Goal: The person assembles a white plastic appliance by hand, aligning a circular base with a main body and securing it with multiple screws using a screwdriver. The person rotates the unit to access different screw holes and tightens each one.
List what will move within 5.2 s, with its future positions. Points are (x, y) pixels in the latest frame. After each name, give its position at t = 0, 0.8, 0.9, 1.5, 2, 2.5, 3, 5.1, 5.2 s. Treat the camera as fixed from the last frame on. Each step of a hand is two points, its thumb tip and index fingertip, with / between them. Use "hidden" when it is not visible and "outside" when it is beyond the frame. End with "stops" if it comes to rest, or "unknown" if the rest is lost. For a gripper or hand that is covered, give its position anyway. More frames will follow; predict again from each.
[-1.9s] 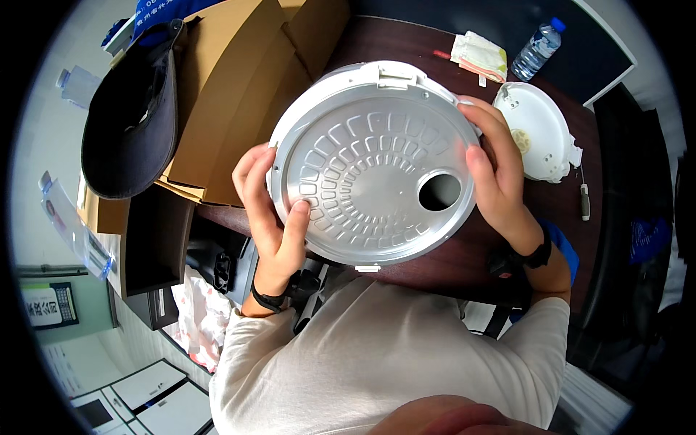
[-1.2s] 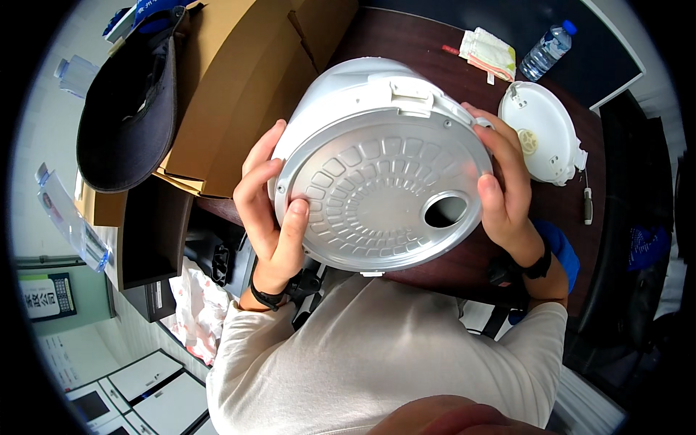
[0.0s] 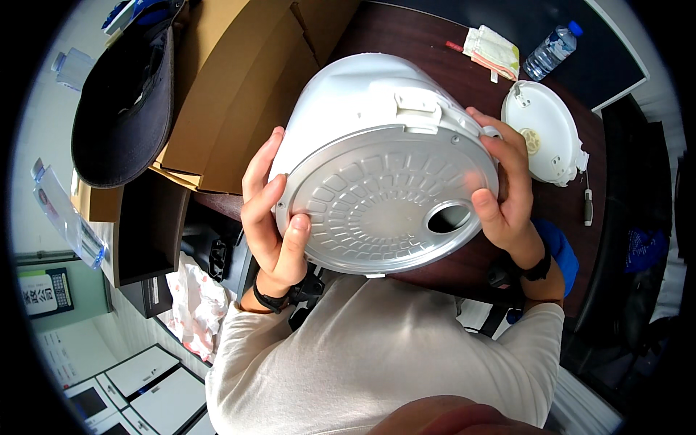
white appliance body with silver round plate: (385, 166) (389, 164) (389, 164) (388, 163) (388, 163) (387, 161) (381, 154) (367, 148) (368, 148)
left hand: (301, 217)/(282, 174) (304, 215)/(287, 176) (306, 212)/(289, 174) (304, 213)/(288, 174) (304, 213)/(286, 176) (300, 206)/(280, 160) (293, 181)/(275, 124) (281, 211)/(255, 158) (282, 211)/(257, 157)
right hand: (473, 193)/(477, 134) (484, 184)/(482, 134) (483, 185)/(482, 134) (481, 187)/(481, 133) (477, 186)/(482, 135) (469, 182)/(479, 124) (465, 158)/(468, 106) (461, 185)/(453, 137) (462, 184)/(454, 136)

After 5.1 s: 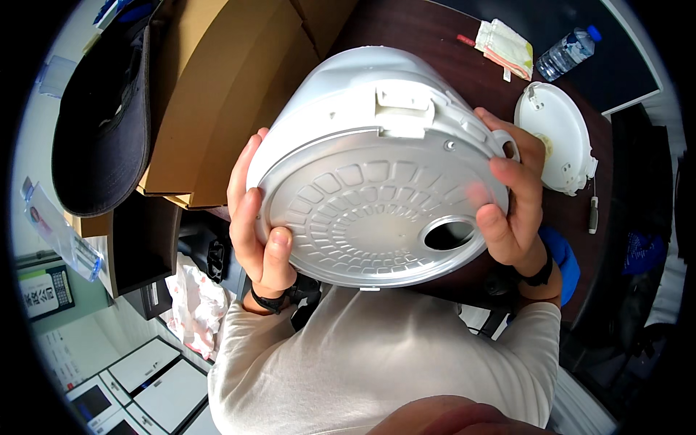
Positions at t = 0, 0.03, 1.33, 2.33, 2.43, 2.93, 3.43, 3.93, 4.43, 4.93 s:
white appliance body with silver round plate: (377, 171) (379, 171) (390, 169) (423, 152) (440, 154) (441, 111) (433, 113) (437, 112) (455, 120) (450, 113)
left hand: (280, 235)/(248, 182) (281, 235)/(250, 182) (287, 236)/(261, 182) (321, 122)/(317, 53) (344, 112)/(343, 44) (360, 65)/(379, 3) (376, 70)/(396, 11) (372, 58)/outside (390, 76)/(427, 42) (386, 76)/(421, 40)
right hand: (478, 212)/(474, 158) (479, 210)/(475, 157) (494, 197)/(482, 145) (529, 130)/(519, 84) (542, 131)/(531, 85) (526, 107)/(526, 69) (503, 110)/(510, 75) (581, 174)/(576, 162) (592, 188)/(593, 183) (583, 177)/(587, 178)

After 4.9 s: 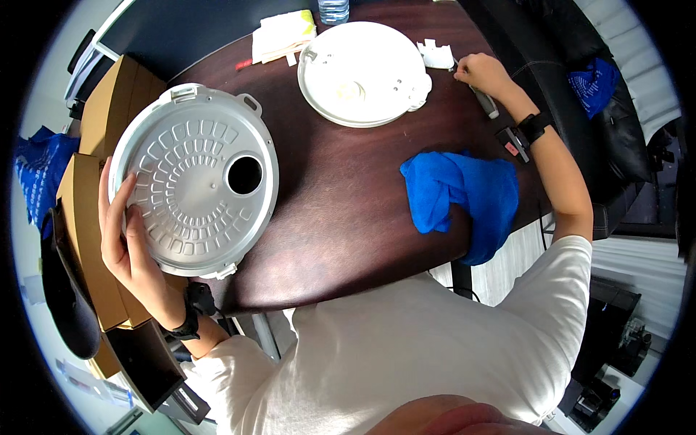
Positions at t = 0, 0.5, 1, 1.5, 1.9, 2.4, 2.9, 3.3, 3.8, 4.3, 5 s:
white appliance body with silver round plate: (194, 181) (199, 179) (195, 200) (187, 206) (197, 193) (201, 192) (190, 189) stops
small metal screw: hidden hidden (215, 137) (190, 158) (209, 150) hidden hidden hidden (233, 144) (234, 143) (241, 146)
left hand: (133, 211)/(130, 173) (135, 206)/(116, 167) (172, 190)/(135, 140) (190, 182)/(153, 132) (207, 178)/(171, 120) (212, 182)/(182, 121) (215, 179)/(178, 117) (213, 179)/(181, 113) (217, 182)/(182, 115) (218, 183)/(181, 114) (226, 182)/(191, 114)
right hand: (458, 75)/(464, 73) (461, 69)/(462, 68) (224, 145)/(211, 130) (197, 165)/(188, 154) (215, 157)/(205, 146) (231, 152)/(218, 151) (235, 151)/(222, 147) (236, 147)/(224, 142) (236, 149)/(229, 139) (237, 146)/(236, 136) (246, 150)/(243, 139)

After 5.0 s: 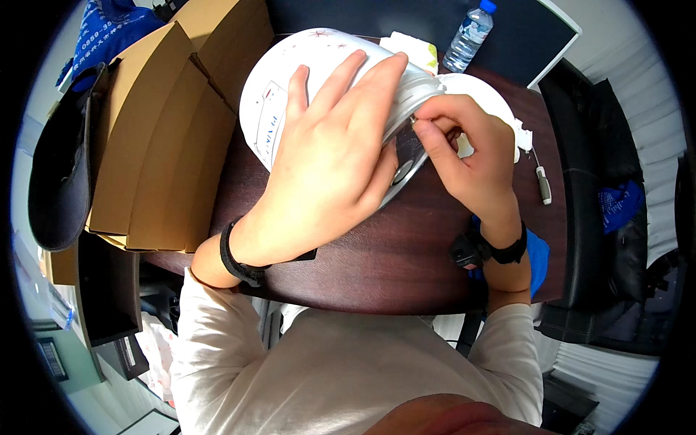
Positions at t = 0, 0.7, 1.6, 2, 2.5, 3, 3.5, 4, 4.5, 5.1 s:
white appliance body with silver round plate: (337, 120) (337, 122) (336, 126) (340, 128) (345, 131) (350, 132) (355, 136) (357, 138) (358, 138) (377, 140)
small metal screw: (413, 119) (415, 120) (426, 135) (431, 141) hidden hidden hidden (427, 148) (437, 150) hidden
left hand: (374, 141)/(407, 60) (374, 143)/(408, 61) (385, 153)/(416, 71) (389, 161)/(425, 83) (394, 167)/(434, 100) (392, 167)/(433, 101) (396, 165)/(435, 99) (396, 164)/(435, 97) (400, 161)/(441, 97) (380, 166)/(436, 136)
right hand: (415, 124)/(421, 113) (411, 130)/(419, 114) (418, 129)/(417, 140) (425, 146)/(436, 143) (430, 148)/(426, 166) (431, 144)/(419, 170) (429, 145)/(424, 165) (427, 152)/(425, 164) (454, 148)/(441, 179) (538, 156)/(541, 156)

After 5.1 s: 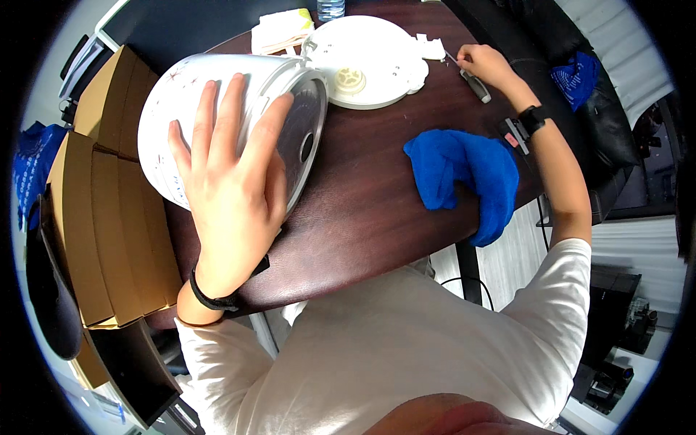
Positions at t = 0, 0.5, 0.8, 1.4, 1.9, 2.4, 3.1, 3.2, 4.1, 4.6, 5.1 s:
white appliance body with silver round plate: (234, 136) (234, 131) (233, 132) (236, 160) (239, 165) (243, 171) stops
left hand: (255, 156)/(285, 99) (252, 155)/(282, 101) (259, 155)/(267, 93) (241, 195)/(232, 145) (233, 218)/(228, 171) (247, 220)/(219, 177) (253, 156)/(244, 100) (253, 155)/(252, 95) (249, 166)/(259, 100) stops
right hand: (458, 60)/(462, 58) (450, 62)/(453, 63) (441, 57)/(446, 60) (324, 73)/(324, 93) (313, 87)/(302, 95) (305, 92)/(297, 99) (293, 113)/(294, 108) (293, 115)/(294, 109) (299, 119)/(304, 106) (309, 114)/(312, 109) (298, 117)/(310, 107)

